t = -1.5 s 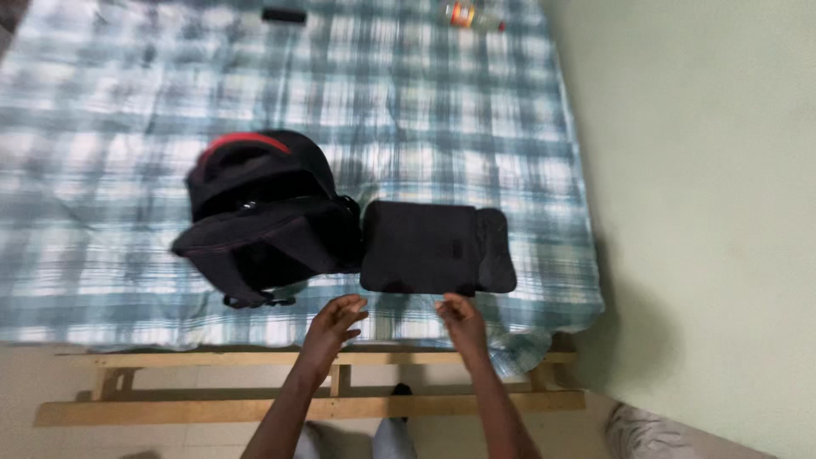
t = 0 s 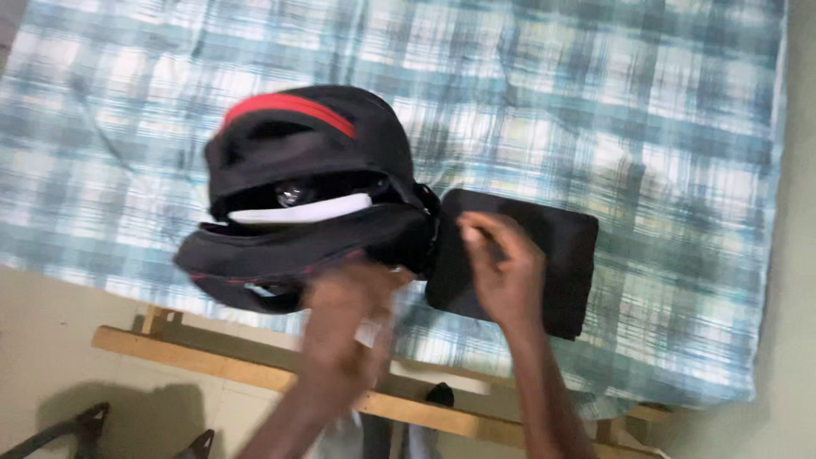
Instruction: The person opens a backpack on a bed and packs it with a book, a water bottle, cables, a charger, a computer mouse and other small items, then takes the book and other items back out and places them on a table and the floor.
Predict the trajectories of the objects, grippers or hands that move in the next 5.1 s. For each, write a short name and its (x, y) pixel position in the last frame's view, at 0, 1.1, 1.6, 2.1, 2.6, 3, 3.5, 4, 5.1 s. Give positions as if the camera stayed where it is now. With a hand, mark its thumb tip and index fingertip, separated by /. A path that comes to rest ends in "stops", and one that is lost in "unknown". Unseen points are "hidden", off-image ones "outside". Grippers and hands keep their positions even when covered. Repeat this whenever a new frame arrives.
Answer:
black backpack with red handle: (310, 198) (310, 198) (310, 198) (310, 198) (310, 198) (310, 198) (335, 232) (346, 239) (372, 202)
purple and yellow notebook: (301, 209) (314, 226) (372, 271) (518, 291) (516, 265) (513, 276) stops
water bottle with black lid: (292, 194) (292, 194) (292, 194) (292, 194) (292, 194) (292, 194) hidden hidden (146, 273)
left hand: (389, 305)/(393, 294) (187, 291)/(216, 217) (269, 245)/(299, 213) (475, 300)/(477, 290) (513, 317)/(517, 319) (507, 321)/(502, 310) (313, 231)/(324, 196) (315, 237)/(328, 214) outside
right hand: (471, 234)/(470, 223) (424, 218)/(367, 230) (430, 339)/(472, 244) (556, 324)/(565, 318) (550, 245)/(543, 235) (531, 220)/(535, 209) (311, 321)/(331, 281) (396, 264)/(395, 249) (235, 249)/(207, 258)

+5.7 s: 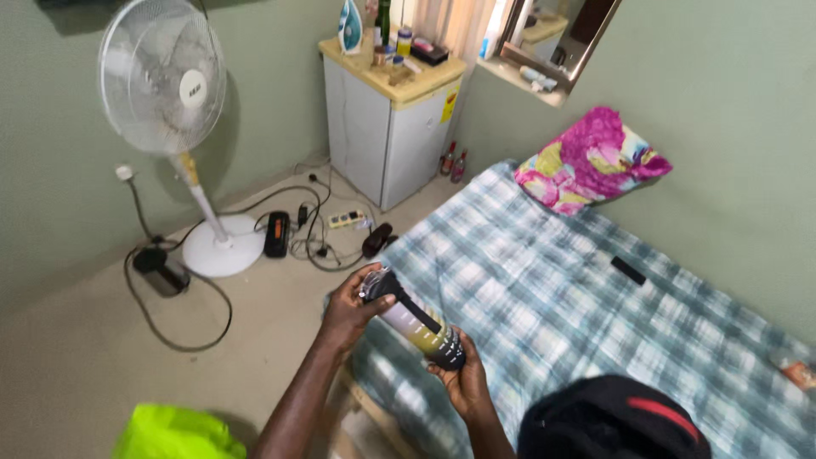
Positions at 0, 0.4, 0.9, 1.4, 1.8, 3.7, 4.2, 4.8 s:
water bottle with black lid: (412, 320) (347, 236) (345, 174) (378, 146) (408, 143) (407, 172) (402, 169) (396, 165)
mini fridge door: (421, 143) (421, 143) (421, 143) (421, 143) (421, 143) hidden (450, 168) (446, 166)
left hand: (393, 299)/(381, 266) (321, 212)/(316, 194) (325, 163)/(325, 150) (380, 140)/(376, 121) (406, 157)/(408, 136) unknown
right hand: (466, 336)/(449, 328) (379, 268)/(390, 254) (378, 196)/(390, 199) (409, 170)/(401, 169) (417, 155)/(412, 156) (398, 179)/(410, 176) (399, 184)/(409, 183) (386, 172)/(397, 172)

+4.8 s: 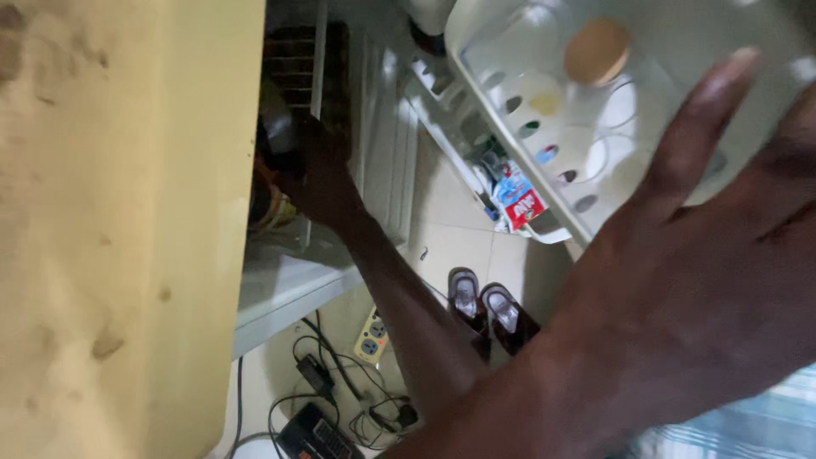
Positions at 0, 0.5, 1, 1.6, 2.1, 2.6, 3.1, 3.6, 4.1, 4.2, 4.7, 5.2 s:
mini fridge door: (593, 128) outside (406, 153) (438, 37) stops
right hand: (270, 167)/(292, 120) (430, 417)/(440, 353) outside outside outside unknown

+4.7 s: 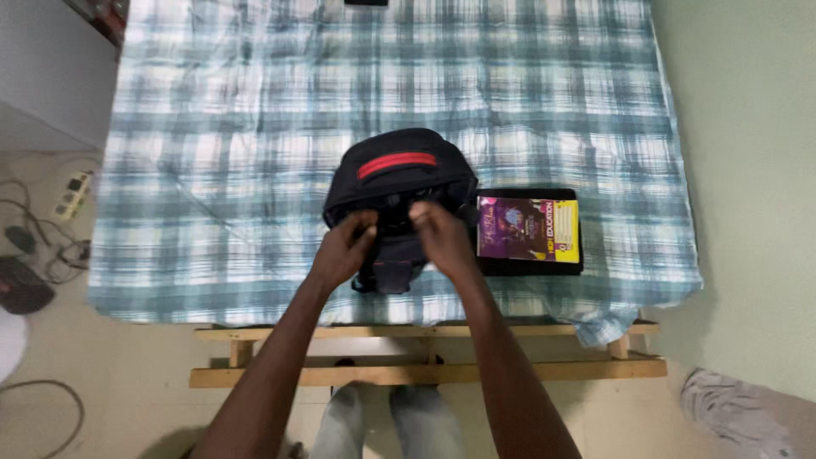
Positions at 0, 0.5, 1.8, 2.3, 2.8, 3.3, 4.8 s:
black laptop charger with cable: hidden hidden (434, 183) (398, 110) outside outside outside
left hand: (370, 228)/(373, 219) (378, 227)/(377, 224) (413, 186)/(429, 172) outside outside unknown
right hand: (416, 217)/(412, 210) (427, 246)/(442, 254) (412, 209)/(445, 138) (370, 169)/(373, 146) (422, 136)/(410, 134) (440, 85)/(419, 83) (117, 53)/(111, 48)

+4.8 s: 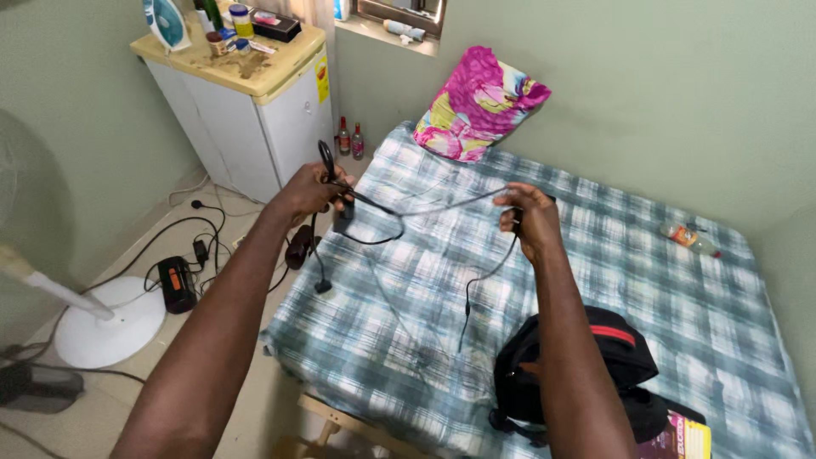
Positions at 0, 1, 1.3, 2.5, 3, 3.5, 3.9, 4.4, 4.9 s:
black laptop charger with cable: (347, 214) (247, 149) (269, 177) (263, 151) (236, 139) (275, 120) (296, 111) (312, 119) (320, 129)
left hand: (350, 182)/(345, 190) (206, 126)/(211, 123) (216, 149)/(215, 159) (273, 123)/(273, 135) (271, 108)/(275, 122) (273, 101)/(280, 119) (299, 103)/(308, 98) (273, 134)/(269, 142) (258, 168)/(252, 175)
right hand: (510, 200)/(502, 195) (263, 101)/(258, 100) (245, 139)/(244, 140) (259, 110)/(269, 100) (243, 105)/(242, 111) (304, 52)/(298, 65) (289, 86)/(293, 96) (324, 67)/(323, 78) (335, 68)/(328, 77)

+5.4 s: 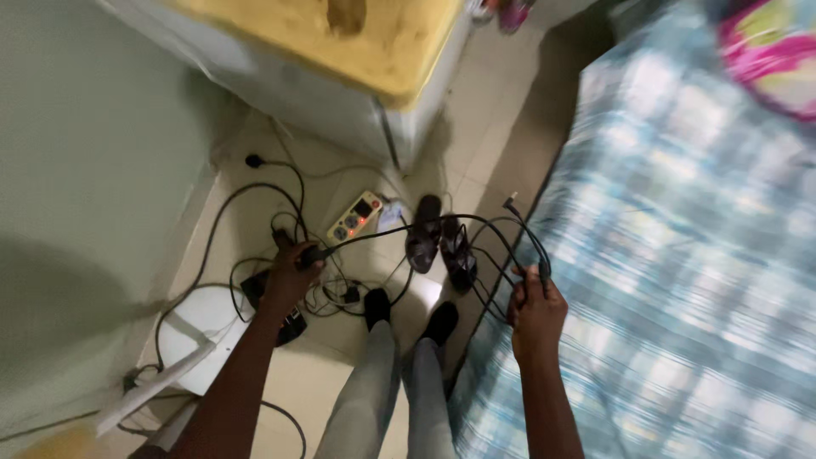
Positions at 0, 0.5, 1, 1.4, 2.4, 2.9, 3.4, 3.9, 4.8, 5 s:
black laptop charger with cable: (467, 255) (440, 249) (445, 252) (444, 257) (432, 286) (315, 322) outside outside outside outside
left hand: (320, 263)/(314, 244) (332, 229)/(328, 220) (327, 230)/(328, 219) (328, 230)/(324, 221) (425, 273)/(425, 286) (292, 297)/(341, 318) outside outside outside outside
right hand: (534, 266)/(514, 272) (458, 245)/(454, 254) (455, 245)/(450, 255) (451, 251)/(446, 261) (441, 318)/(444, 312) (440, 347)/(448, 334) outside outside outside outside

